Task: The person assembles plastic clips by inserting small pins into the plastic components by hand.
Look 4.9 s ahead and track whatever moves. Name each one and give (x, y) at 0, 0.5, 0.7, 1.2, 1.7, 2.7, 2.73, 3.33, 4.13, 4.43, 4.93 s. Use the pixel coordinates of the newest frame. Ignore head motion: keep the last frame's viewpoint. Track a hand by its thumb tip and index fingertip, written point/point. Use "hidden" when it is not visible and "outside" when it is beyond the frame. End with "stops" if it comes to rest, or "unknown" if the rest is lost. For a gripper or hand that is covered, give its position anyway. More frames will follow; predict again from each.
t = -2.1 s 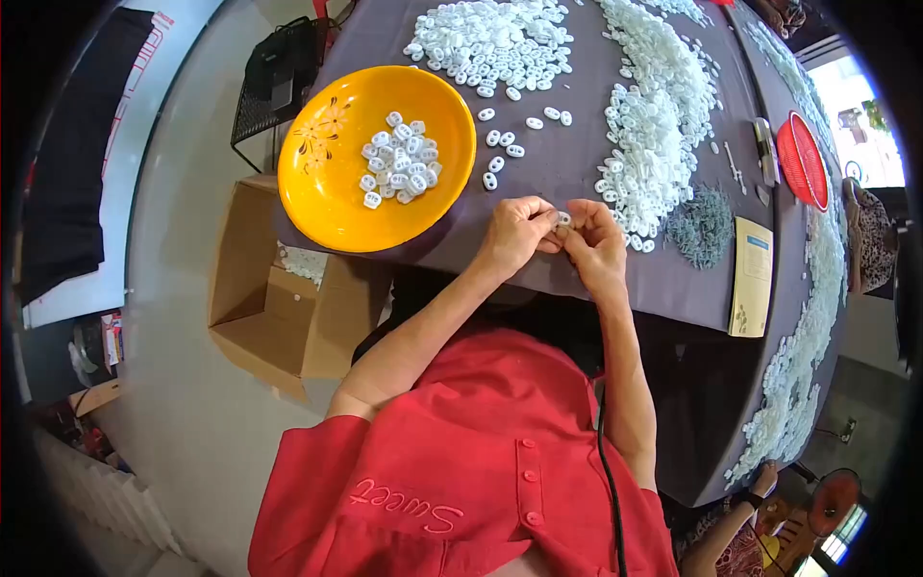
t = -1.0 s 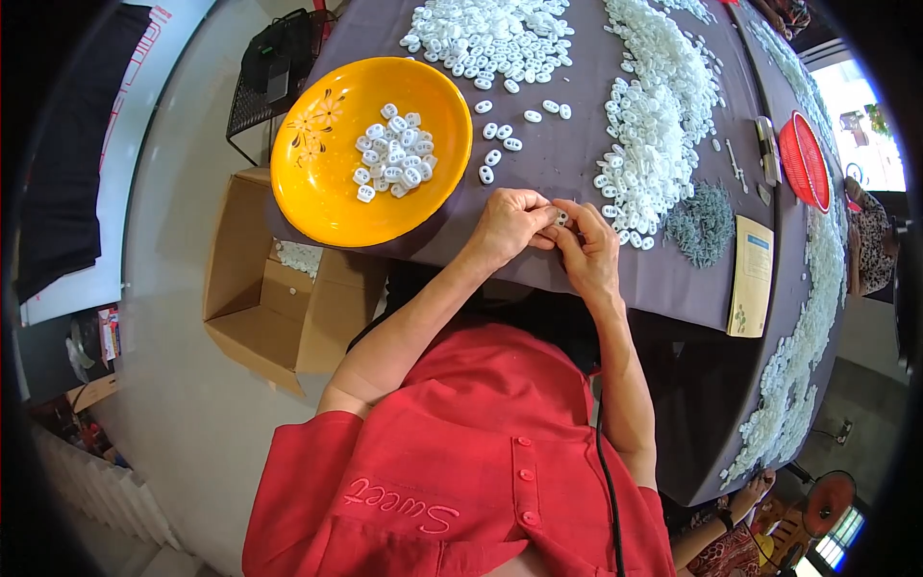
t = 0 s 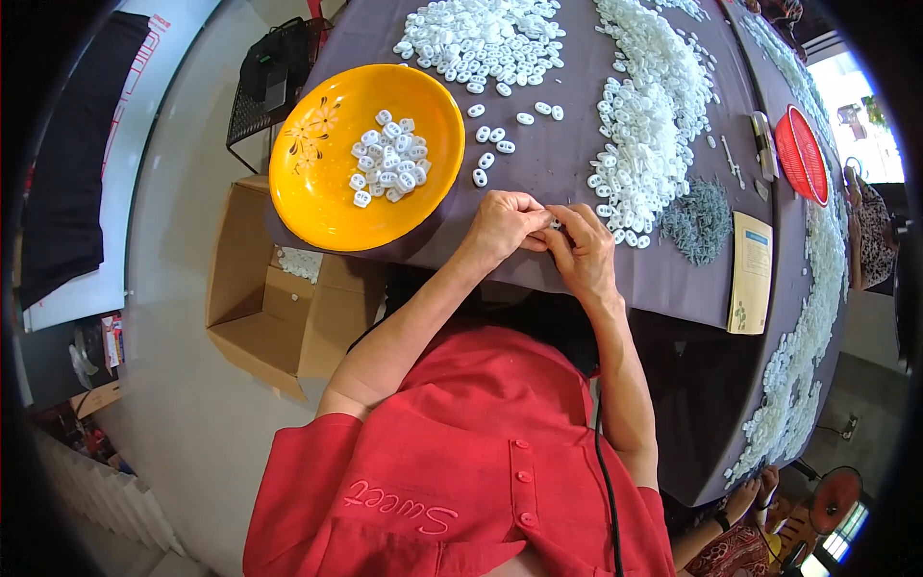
white plastic clip: (555, 224) (556, 223) (554, 223) (551, 224) (549, 222) (546, 219) (545, 219) (519, 216) (497, 212) (390, 168) hidden
left hand: (548, 209)/(551, 219) (549, 209)/(551, 218) (550, 211)/(552, 220) (546, 212)/(548, 223) (544, 212)/(548, 222) (539, 203)/(543, 219) (539, 203)/(543, 219) (515, 208)/(520, 218) (484, 199)/(490, 209) (387, 165)/(385, 181) (511, 160)/(508, 158)
right hand: (550, 229)/(554, 209) (550, 228)/(553, 206) (551, 229)/(552, 209) (547, 231)/(549, 215) (547, 229)/(549, 211) (551, 230)/(553, 210) (551, 230)/(553, 210) (577, 246)/(581, 228) (666, 238)/(668, 238) (667, 241)/(670, 241) (666, 248)/(667, 240)

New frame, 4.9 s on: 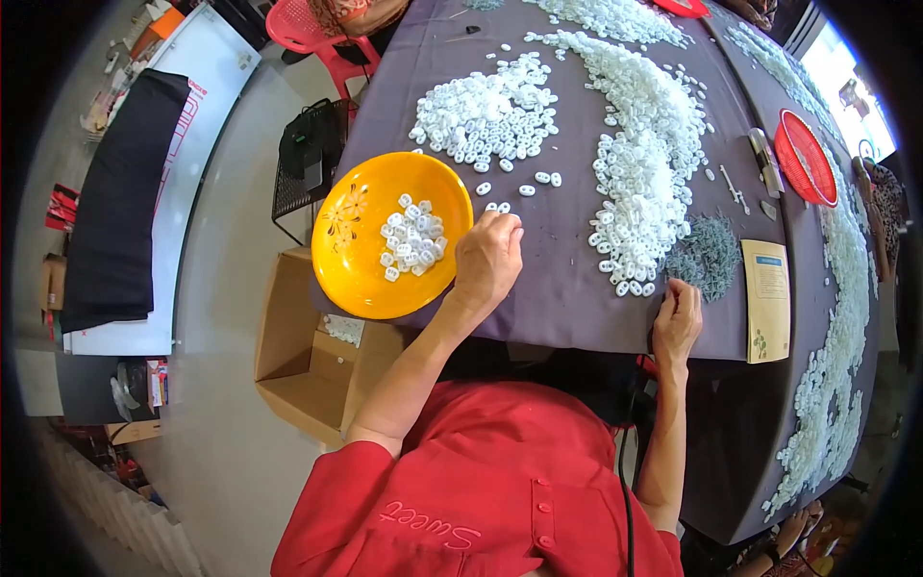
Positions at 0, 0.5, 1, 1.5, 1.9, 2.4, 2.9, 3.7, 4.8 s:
small white clip insert: hidden hidden (596, 181) (586, 234) (597, 296) (584, 301) (578, 311) (579, 315) (520, 285)
small gray metal pin: hidden hidden hidden hidden hidden (589, 301) (583, 311) (582, 315) (523, 279)
left hand: (518, 230)/(515, 229) (589, 194)/(589, 189) (596, 188)/(595, 187) (578, 228)/(582, 232) (582, 296)/(597, 290) (578, 296)/(580, 289) (574, 303)/(576, 304) (576, 308)/(577, 307) (517, 280)/(516, 273)
right hand: (675, 291)/(675, 284) (673, 295)/(673, 289) (673, 292)/(671, 288) (668, 295)/(670, 289) (603, 289)/(598, 292) (594, 296)/(592, 297) (591, 305)/(589, 301) (591, 315)/(590, 310) (521, 219)/(521, 211)

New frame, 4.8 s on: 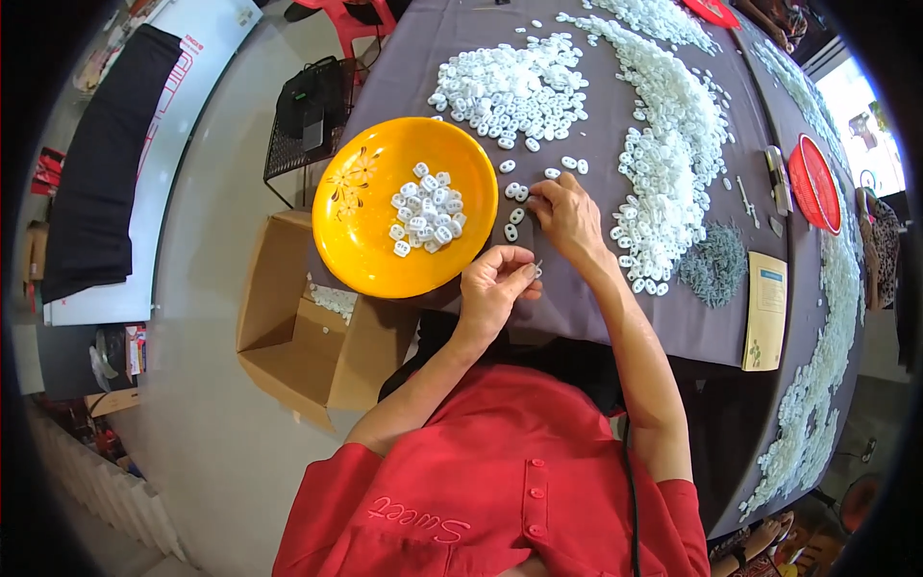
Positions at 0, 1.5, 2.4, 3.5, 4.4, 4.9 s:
white oval clip shell: (531, 199) (567, 272) (574, 272) (580, 282) (581, 282) (493, 236)
small white clip insert: (537, 270) (557, 278) hidden hidden hidden hidden
left hand: (533, 265)/(532, 257) (558, 272)/(557, 266) (565, 263)/(562, 255) (571, 270)/(570, 270) (571, 273)/(571, 273) (480, 230)/(482, 230)
right hand: (539, 201)/(539, 193) (570, 269)/(566, 260) (569, 281)/(577, 262) (572, 287)/(577, 271) (575, 286)/(579, 271) (677, 278)/(680, 275)

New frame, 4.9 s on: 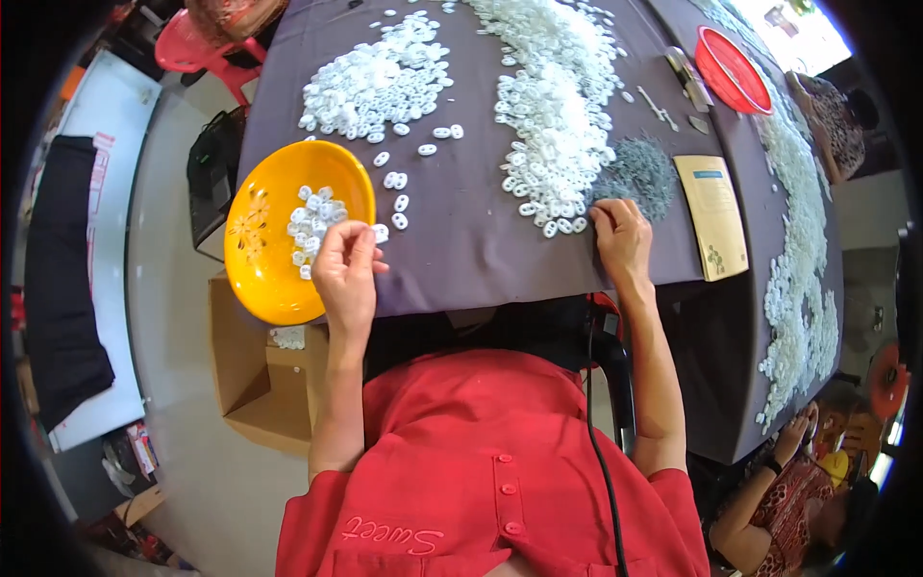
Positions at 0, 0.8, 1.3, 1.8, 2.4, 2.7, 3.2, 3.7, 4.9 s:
white oval clip shell: (399, 221) (399, 221) (399, 221) (399, 221) (399, 221) (399, 221) (399, 221) (399, 221) (455, 212)
small white clip insert: hidden hidden (512, 165) (508, 225) (494, 243) (486, 243) (488, 243) (486, 241) (438, 243)
small gray metal pin: hidden hidden hidden (520, 227) (497, 241) (497, 244) (492, 246) hidden (440, 238)
left hand: (368, 231)/(371, 229) (461, 195)/(457, 191) (504, 169)/(503, 162) (500, 222)/(506, 221) (493, 243)/(501, 236) (481, 239)/(488, 239) (484, 239)/(489, 241) (483, 237)/(489, 240) (431, 241)/(437, 242)
right hand: (601, 211)/(603, 207) (611, 214)/(611, 210) (608, 217)/(607, 212) (527, 225)/(524, 221) (505, 237)/(499, 233) (508, 235)/(500, 228) (501, 238)/(494, 235) (496, 236)/(491, 236) (463, 219)/(464, 211)

